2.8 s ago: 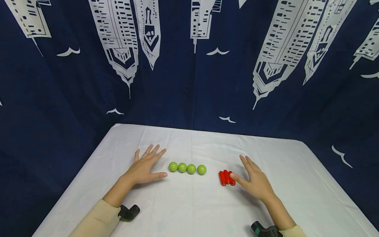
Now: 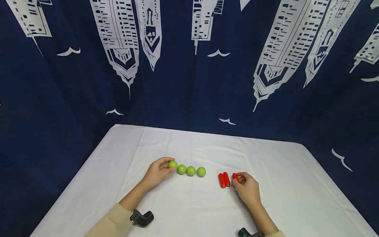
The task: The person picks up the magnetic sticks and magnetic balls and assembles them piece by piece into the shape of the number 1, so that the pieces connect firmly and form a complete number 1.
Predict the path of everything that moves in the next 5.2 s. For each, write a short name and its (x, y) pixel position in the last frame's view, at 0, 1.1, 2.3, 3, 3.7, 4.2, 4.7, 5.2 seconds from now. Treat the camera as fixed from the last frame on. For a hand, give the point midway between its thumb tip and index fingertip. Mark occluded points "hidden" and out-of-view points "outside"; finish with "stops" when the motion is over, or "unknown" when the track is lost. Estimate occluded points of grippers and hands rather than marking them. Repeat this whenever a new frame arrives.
red magnetic stick: (236, 178) (225, 176) (198, 181) (186, 182) (178, 181) stops
right hand: (240, 178) (229, 173) (202, 178) (189, 179) (182, 178) stops

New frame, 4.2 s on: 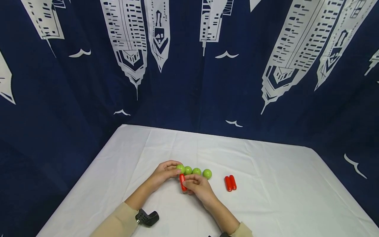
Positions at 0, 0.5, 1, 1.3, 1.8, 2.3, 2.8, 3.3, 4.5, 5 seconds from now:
green magnetic ball: (181, 169) (180, 169) (181, 169) (182, 166) (185, 163) (185, 163) (181, 159) (176, 158) stops
red magnetic stick: (183, 183) (182, 183) (183, 182) (184, 179) (186, 176) (186, 176) (181, 172) (177, 169) stops
left hand: (185, 168) (185, 168) (184, 166) (184, 168) (192, 173) (192, 174) (187, 169) (183, 167) stops
right hand: (187, 180) (186, 182) (187, 181) (188, 179) (190, 177) (190, 177) (189, 177) (190, 178) (190, 168) (190, 171)

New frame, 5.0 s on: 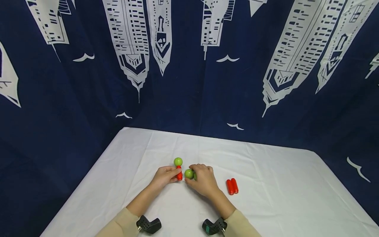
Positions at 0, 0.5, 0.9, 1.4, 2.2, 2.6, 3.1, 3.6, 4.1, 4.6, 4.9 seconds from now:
green magnetic ball: (189, 174) (189, 172) (191, 169) (194, 171) (190, 177) (186, 181) (182, 184) (182, 185) (182, 186) (182, 184) (184, 183)
left hand: (185, 172) (185, 172) (185, 172) (185, 171) (185, 171) (185, 171) (185, 171) (185, 172) (186, 175) (186, 179) (189, 183)
right hand: (191, 174) (193, 172) (194, 169) (196, 171) (193, 178) (189, 182) (186, 185) (185, 186) (184, 185) (185, 184) (186, 183)

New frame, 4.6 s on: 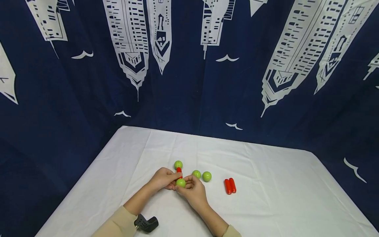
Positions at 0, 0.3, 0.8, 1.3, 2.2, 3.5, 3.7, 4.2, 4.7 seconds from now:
right hand: (184, 184) (185, 182) (184, 182) (190, 183) (219, 170) (239, 179) (239, 181) (238, 183) (239, 184)

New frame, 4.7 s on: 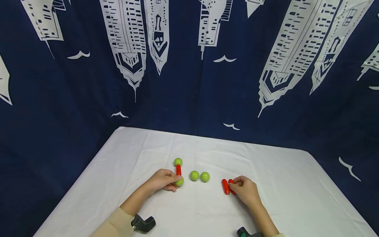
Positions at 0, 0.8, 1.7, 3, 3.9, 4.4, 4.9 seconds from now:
red magnetic stick: (232, 186) (233, 184) (230, 181) (211, 187) (193, 192) (187, 193) (181, 193)
right hand: (237, 184) (237, 184) (234, 177) (215, 182) (196, 189) (190, 190) (185, 190)

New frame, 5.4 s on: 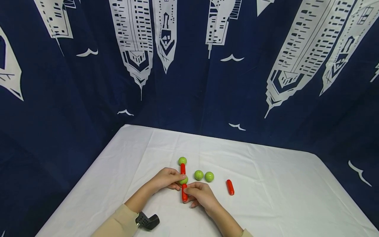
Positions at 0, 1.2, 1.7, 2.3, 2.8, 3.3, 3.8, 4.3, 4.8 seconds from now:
red magnetic stick: (184, 193) (184, 193) (184, 193) (186, 188) stops
left hand: (188, 179) (189, 179) (189, 179) (189, 184) (191, 187) (191, 186) stops

